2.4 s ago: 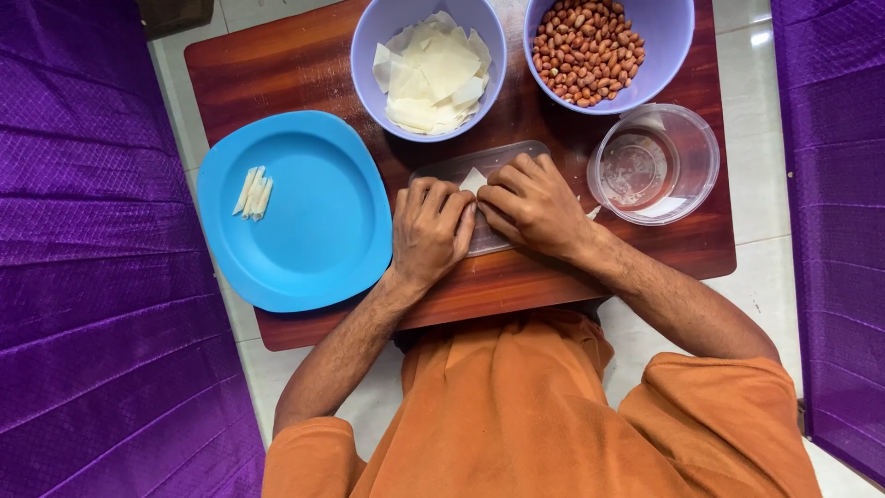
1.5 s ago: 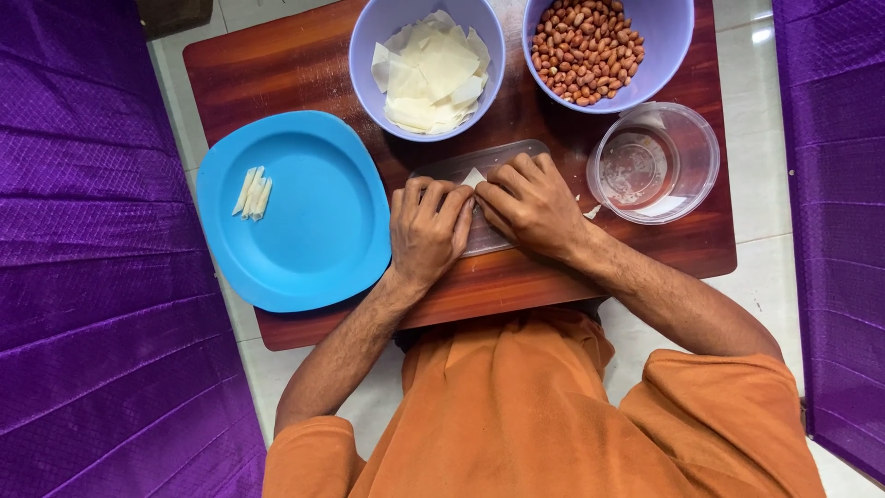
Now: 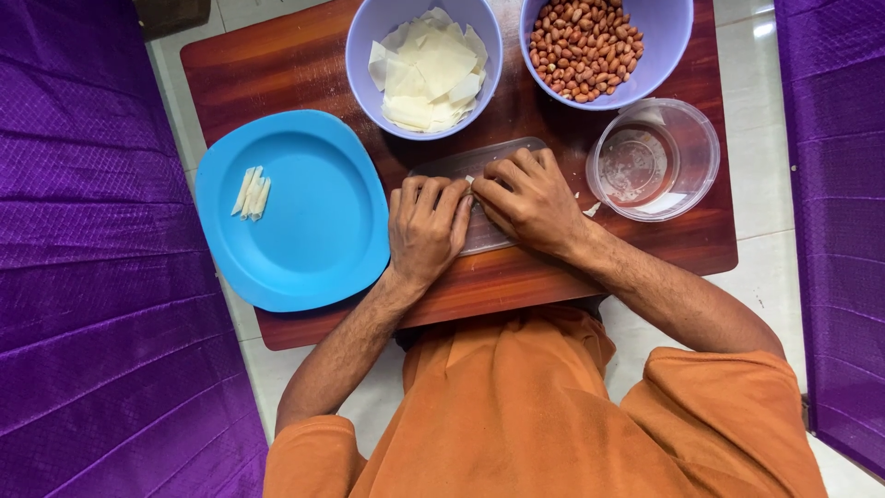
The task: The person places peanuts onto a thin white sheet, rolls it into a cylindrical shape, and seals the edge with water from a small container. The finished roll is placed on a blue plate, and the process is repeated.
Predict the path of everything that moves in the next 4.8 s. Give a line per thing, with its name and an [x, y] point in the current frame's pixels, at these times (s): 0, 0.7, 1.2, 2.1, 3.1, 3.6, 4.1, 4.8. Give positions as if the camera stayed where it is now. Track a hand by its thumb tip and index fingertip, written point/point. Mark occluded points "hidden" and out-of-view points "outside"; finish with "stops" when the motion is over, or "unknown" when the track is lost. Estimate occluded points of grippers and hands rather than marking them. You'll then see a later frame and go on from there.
thin white pastry wrapper: [469, 183] [470, 188] [472, 197] [477, 207] [465, 211] [440, 185] [449, 168] [470, 189]
left hand: [469, 192]/[467, 184] [469, 192]/[466, 186] [471, 195]/[469, 187] [467, 214]/[463, 201] [472, 217]/[450, 187] [448, 194]/[419, 163] [450, 179]/[411, 147] [466, 193]/[433, 166]
right hand: [482, 188]/[479, 184] [482, 187]/[479, 182] [482, 189]/[481, 185] [480, 219]/[476, 197] [485, 208]/[483, 206] [462, 212]/[459, 189] [471, 201]/[465, 169] [576, 185]/[614, 137]

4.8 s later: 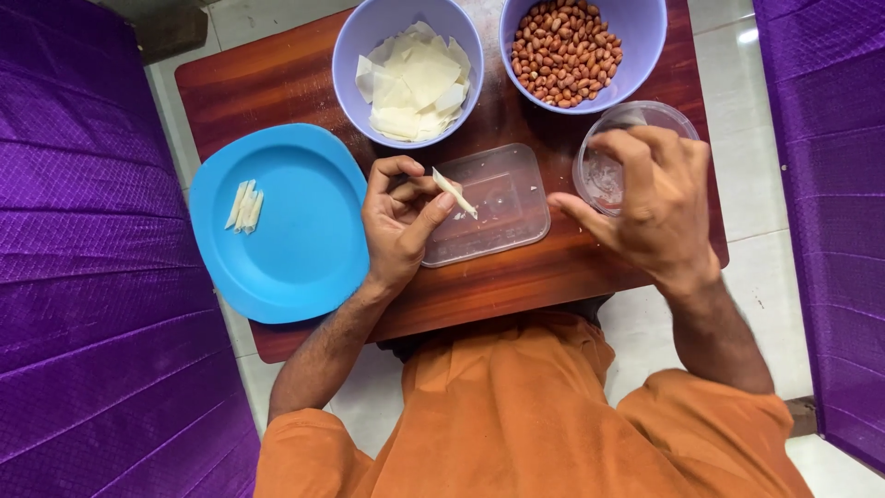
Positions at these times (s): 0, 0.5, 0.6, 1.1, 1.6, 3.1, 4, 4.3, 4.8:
right hand: [560, 185]/[594, 135] [557, 208]/[600, 152] [556, 212]/[600, 151] [575, 196]/[599, 174] [480, 191]/[472, 192] [467, 188]/[449, 183] [456, 189]/[458, 187] [458, 192]/[461, 190] [456, 193]/[463, 194]

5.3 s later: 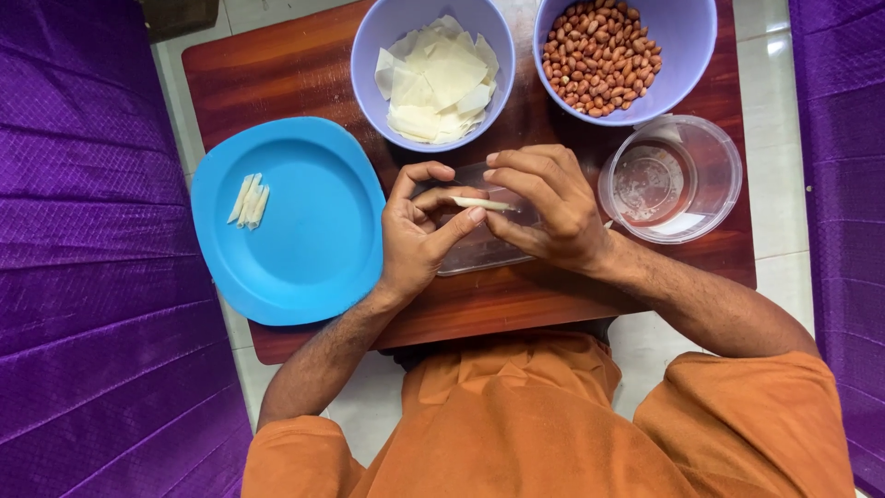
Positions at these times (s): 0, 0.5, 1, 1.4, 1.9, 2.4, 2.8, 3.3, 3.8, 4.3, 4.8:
left hand: [483, 215]/[451, 175] [489, 212]/[453, 172] [478, 209]/[468, 195] [461, 207]/[452, 198] [491, 227]/[483, 200] [473, 209]/[462, 191] [481, 212]/[466, 189] [474, 208]/[454, 187] [473, 207]/[449, 184] [476, 212]/[443, 170] [489, 216]/[476, 200]
right hand: [481, 198]/[486, 174] [489, 194]/[485, 190] [490, 200]/[493, 190] [498, 198]/[500, 188] [492, 205]/[491, 200] [497, 205]/[498, 165] [500, 193]/[492, 198] [501, 194]/[492, 200] [503, 191]/[492, 197] [487, 211]/[477, 213] [500, 192]/[483, 196]

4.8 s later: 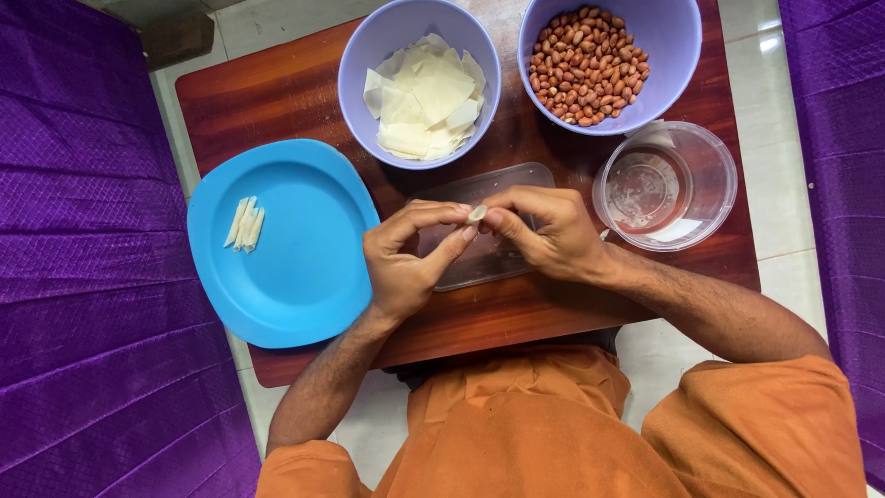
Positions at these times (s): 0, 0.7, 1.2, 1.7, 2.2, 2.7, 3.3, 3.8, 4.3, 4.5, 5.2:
thin white pastry wrapper: [477, 214] [484, 221] [483, 220] [479, 216] [460, 215] [463, 217] [483, 225] [465, 226] [460, 218] [462, 218] [479, 224]
left hand: [479, 233]/[466, 218] [478, 226]/[474, 221] [477, 227]/[476, 218] [467, 224]/[464, 210] [466, 225]/[457, 189] [472, 235]/[469, 218] [480, 245]/[474, 225] [484, 242]/[468, 218] [469, 228]/[459, 211] [469, 228]/[460, 214] [475, 235]/[467, 224]
right hand: [489, 209]/[473, 213] [496, 211]/[483, 216] [498, 210]/[485, 213] [499, 204]/[488, 210] [484, 224]/[476, 221] [481, 240]/[476, 239] [493, 217]/[485, 218] [497, 208]/[491, 214] [495, 212]/[488, 213] [496, 210]/[488, 213] [509, 210]/[499, 219]

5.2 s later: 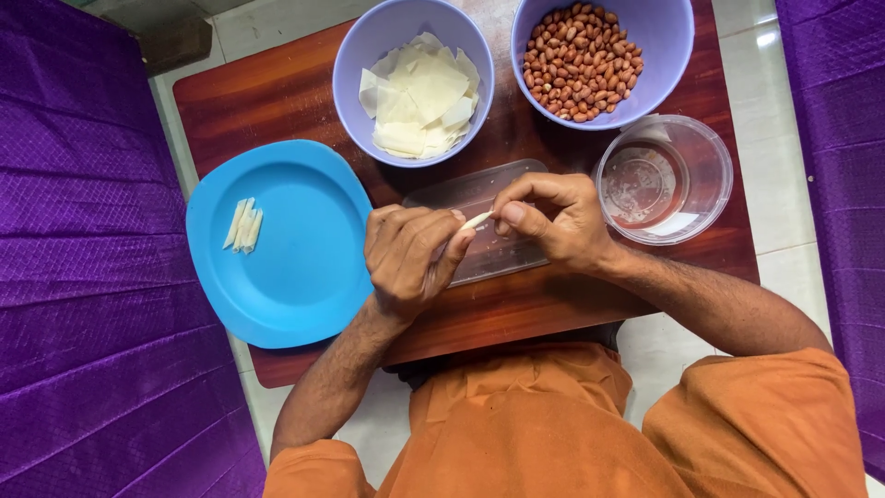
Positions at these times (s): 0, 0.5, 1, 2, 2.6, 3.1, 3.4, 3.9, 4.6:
right hand: [504, 206]/[495, 216] [501, 218]/[491, 217] [484, 228]/[478, 218] [494, 216]/[487, 211] [485, 225]/[497, 212] [485, 227]/[496, 217] [486, 227]/[497, 222] [488, 228]/[490, 221] [499, 212]/[490, 209]

